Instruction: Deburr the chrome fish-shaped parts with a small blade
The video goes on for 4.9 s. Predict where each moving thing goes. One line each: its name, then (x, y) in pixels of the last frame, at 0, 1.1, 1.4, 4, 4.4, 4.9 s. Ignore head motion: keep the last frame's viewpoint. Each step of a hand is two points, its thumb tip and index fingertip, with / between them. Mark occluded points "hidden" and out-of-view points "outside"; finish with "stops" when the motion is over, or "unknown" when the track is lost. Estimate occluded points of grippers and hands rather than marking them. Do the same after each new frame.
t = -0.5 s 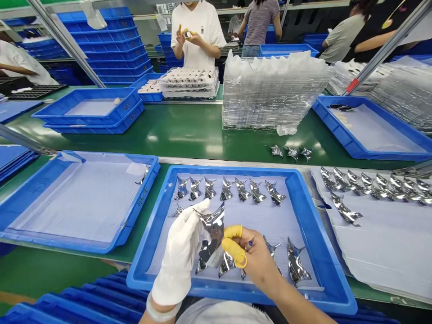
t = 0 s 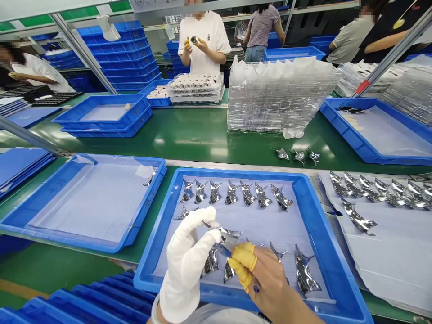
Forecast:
chrome fish-shaped part: (224, 237) (231, 238) (231, 234) (372, 213) (379, 221) (379, 221)
chrome fish-shaped part: (190, 256) (190, 256) (190, 256) (190, 256) (198, 244) (222, 237)
small blue-handled blade: (255, 287) (250, 268) (249, 262) hidden hidden (256, 242)
left hand: (213, 230)/(207, 212) (211, 246)/(215, 234) (213, 248)/(219, 238) (208, 236)/(209, 234) (196, 244)/(197, 245) (220, 223)/(223, 219)
right hand: (243, 260)/(230, 267) (234, 247)/(232, 263) (230, 246)/(229, 263) (371, 220)/(362, 224) (274, 227)/(267, 231) (230, 238)/(234, 249)

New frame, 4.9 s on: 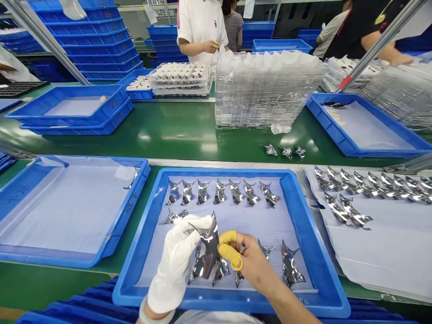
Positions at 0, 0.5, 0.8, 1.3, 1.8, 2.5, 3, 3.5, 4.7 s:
chrome fish-shaped part: (206, 245) (217, 232) (220, 238) (223, 243) (218, 242) (254, 235) (397, 215) (377, 214) (377, 218)
chrome fish-shaped part: (196, 268) (196, 268) (196, 268) (196, 268) (196, 268) (196, 268) (196, 268) (196, 268) (220, 225)
small blue-handled blade: (242, 248) (249, 247) (252, 261) (246, 298) (247, 295) (267, 278) hidden hidden (255, 254)
left hand: (202, 230)/(207, 224) (224, 239)/(208, 205) (198, 222)/(202, 212) (202, 233)/(201, 216) (192, 227)/(197, 215) (210, 220)/(212, 212) unknown
right hand: (214, 245)/(219, 256) (219, 245)/(229, 252) (224, 248)/(231, 262) (243, 268)/(225, 264) (236, 261)/(225, 261) (253, 248)/(246, 250) (378, 220)/(385, 220) (379, 221)/(375, 219) (228, 246)/(240, 265)

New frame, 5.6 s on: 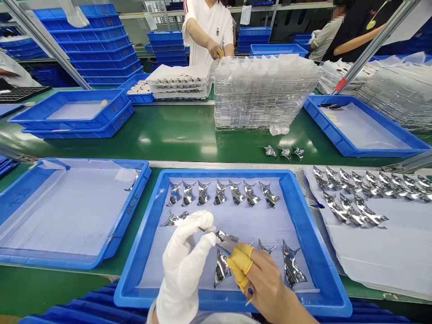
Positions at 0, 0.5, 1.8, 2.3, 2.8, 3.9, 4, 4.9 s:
chrome fish-shaped part: (223, 238) (231, 232) (219, 251) (219, 257) (224, 256) (224, 254) (223, 258) (226, 234)
small blue-handled blade: (249, 293) (248, 255) (255, 259) (253, 252) (259, 267) (263, 278) (262, 268) (258, 249)
left hand: (210, 233)/(207, 220) (218, 253)/(225, 242) (215, 217)/(212, 210) unknown
right hand: (246, 262)/(225, 264) (234, 246)/(236, 266) (229, 252)/(231, 267) (223, 241)/(238, 260) (233, 252)/(241, 271) (235, 261)/(241, 280) (233, 256)/(243, 273) (236, 238)/(237, 247)

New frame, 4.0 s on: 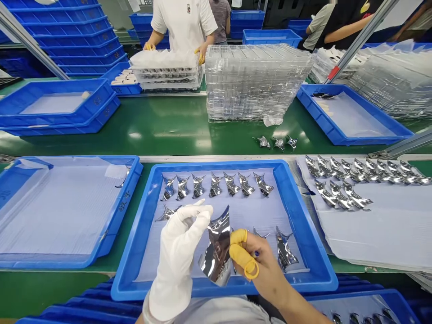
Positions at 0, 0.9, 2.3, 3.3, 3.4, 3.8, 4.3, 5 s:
chrome fish-shaped part: (217, 247) (220, 224) (217, 209) stops
chrome fish-shaped part: (217, 258) (217, 258) hidden (221, 227) (221, 230) (220, 235) (218, 232) (242, 225)
small blue-handled blade: (255, 254) (252, 236) hidden (256, 255) (256, 262) (248, 285) (243, 272) hidden
left hand: (207, 212)/(203, 212) (194, 203)/(198, 199) (228, 223)/(226, 227) (226, 231)/(208, 198) unknown
right hand: (227, 244)/(237, 260) (230, 227)/(232, 235) (245, 223)/(241, 228) (225, 245)/(231, 262) (229, 249)/(230, 266) (241, 253)/(226, 262) (236, 248)/(219, 247) (261, 231)/(261, 238)

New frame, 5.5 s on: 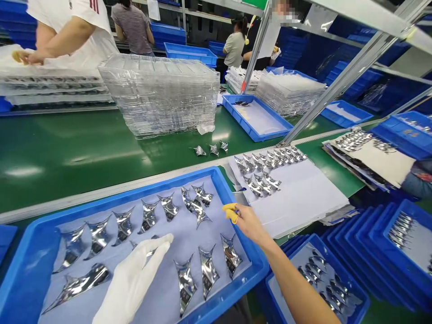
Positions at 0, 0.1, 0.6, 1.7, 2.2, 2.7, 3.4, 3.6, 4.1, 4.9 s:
chrome fish-shaped part: (198, 212) (198, 212) (198, 214) (266, 193) (285, 184) (280, 181) stops
chrome fish-shaped part: (186, 283) (186, 283) (186, 283) (186, 283) (186, 283) (190, 272) (168, 255) (160, 255) (156, 285) (158, 265)
small blue-handled blade: hidden hidden (231, 218) hidden hidden hidden (192, 264) (178, 290) (170, 292) outside
left hand: (165, 249)/(165, 243) (168, 246)/(167, 241) (169, 240)/(171, 236) (193, 223)/(196, 223) unknown
right hand: (228, 213)/(221, 212) (224, 214)/(216, 214) (205, 222)/(202, 222) (273, 195)/(269, 194) (289, 180)/(292, 178) (245, 211)/(239, 212) (150, 278)/(164, 283) (139, 290)/(146, 310) (117, 315)/(139, 319) (163, 293)/(128, 302)

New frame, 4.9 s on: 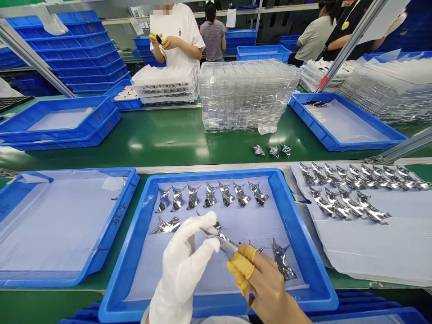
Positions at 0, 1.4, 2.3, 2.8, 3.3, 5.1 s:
chrome fish-shaped part: (221, 240) (215, 258) (214, 257) (216, 265) (217, 256) (152, 260)
small blue-handled blade: (250, 300) (251, 258) (250, 257) (249, 254) (251, 269) (253, 245)
left hand: (215, 236)/(211, 217) (208, 221)/(204, 220) (212, 215)/(210, 215) unknown
right hand: (243, 263)/(222, 255) (225, 255)/(229, 269) (220, 258)/(227, 264) (215, 244)/(226, 260) (220, 265)/(232, 276) (241, 241)/(234, 243)

